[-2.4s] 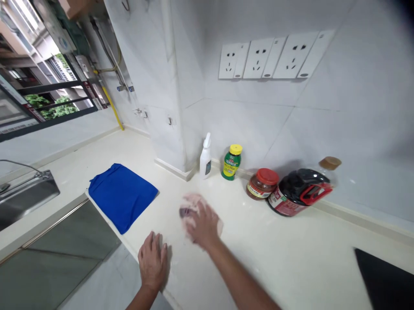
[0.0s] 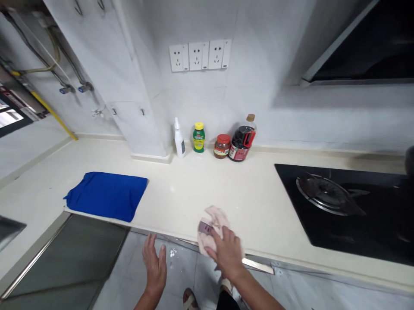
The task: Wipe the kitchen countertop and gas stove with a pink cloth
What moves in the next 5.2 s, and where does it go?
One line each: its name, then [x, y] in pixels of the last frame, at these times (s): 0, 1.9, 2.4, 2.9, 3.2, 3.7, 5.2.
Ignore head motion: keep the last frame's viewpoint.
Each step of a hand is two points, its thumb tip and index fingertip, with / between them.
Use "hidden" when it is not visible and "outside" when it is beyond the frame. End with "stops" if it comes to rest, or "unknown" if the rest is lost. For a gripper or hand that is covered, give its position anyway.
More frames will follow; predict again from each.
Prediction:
pink cloth: [216, 231] [256, 236] [377, 265] outside [286, 236] [244, 239] [244, 218]
right hand: [210, 246]/[212, 230] [259, 257]/[256, 241] [391, 284]/[381, 270] [400, 264]/[413, 263] [282, 254]/[282, 242] [253, 245]/[247, 239] [304, 239]/[303, 236]

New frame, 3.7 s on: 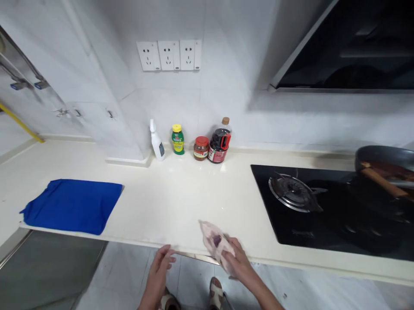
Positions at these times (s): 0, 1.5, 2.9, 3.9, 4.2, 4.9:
pink cloth: [217, 244] [217, 223] [214, 217] [198, 204] [168, 225] [261, 247]
left hand: [170, 251]/[170, 248] [184, 233]/[180, 235] [186, 235]/[183, 245] [146, 256]/[143, 254] [150, 253]/[148, 251] [163, 264]/[164, 266]
right hand: [224, 250]/[220, 244] [271, 239]/[272, 235] [253, 233]/[254, 243] [186, 204]/[193, 195] [157, 235]/[158, 221] [268, 267]/[253, 253]

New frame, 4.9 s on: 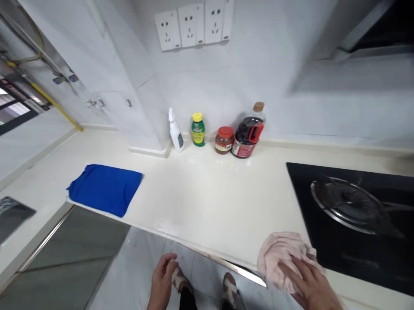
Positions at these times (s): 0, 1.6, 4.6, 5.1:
pink cloth: [288, 261] [200, 197] [181, 228] [316, 274]
left hand: [174, 259]/[175, 259] [124, 213]/[125, 209] [131, 271]/[138, 273] [182, 259]/[182, 258]
right hand: [295, 285]/[276, 266] [195, 195]/[194, 187] [177, 246]/[172, 236] [322, 296]/[306, 273]

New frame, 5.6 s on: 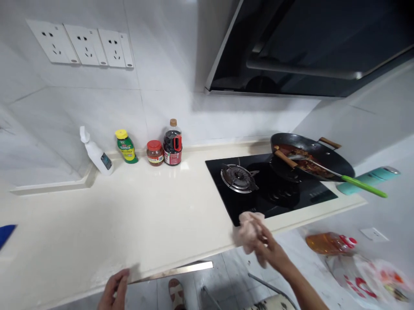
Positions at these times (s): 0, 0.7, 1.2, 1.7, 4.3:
pink cloth: [251, 232] [217, 216] [181, 183] [136, 182] [142, 219]
left hand: [125, 271]/[125, 267] [115, 255]/[112, 243] [116, 258]/[113, 243] [115, 260]/[111, 245] [115, 261]/[106, 249]
right hand: [257, 238]/[258, 224] [207, 216]/[205, 205] [172, 181]/[178, 173] [123, 188]/[128, 178] [141, 185]/[146, 177]

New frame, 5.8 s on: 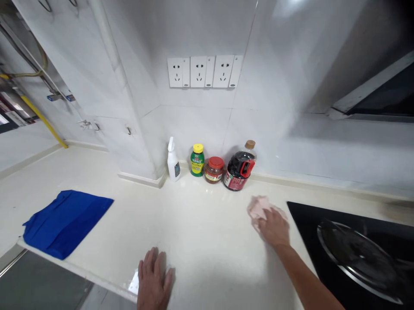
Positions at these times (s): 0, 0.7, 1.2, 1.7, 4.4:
pink cloth: hidden [199, 238] [292, 298] [203, 282] [91, 272]
left hand: [167, 270]/[164, 255] [164, 270]/[161, 253] [164, 271]/[162, 254] [163, 275]/[160, 259] [88, 283]/[93, 277]

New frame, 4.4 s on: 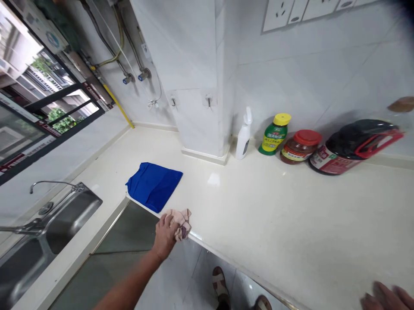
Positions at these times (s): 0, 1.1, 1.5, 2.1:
pink cloth: [179, 223] [212, 254] [190, 247] [208, 236]
left hand: [178, 231]/[180, 226] [215, 245]/[215, 246] [198, 266]/[193, 235] [213, 258]/[214, 237]

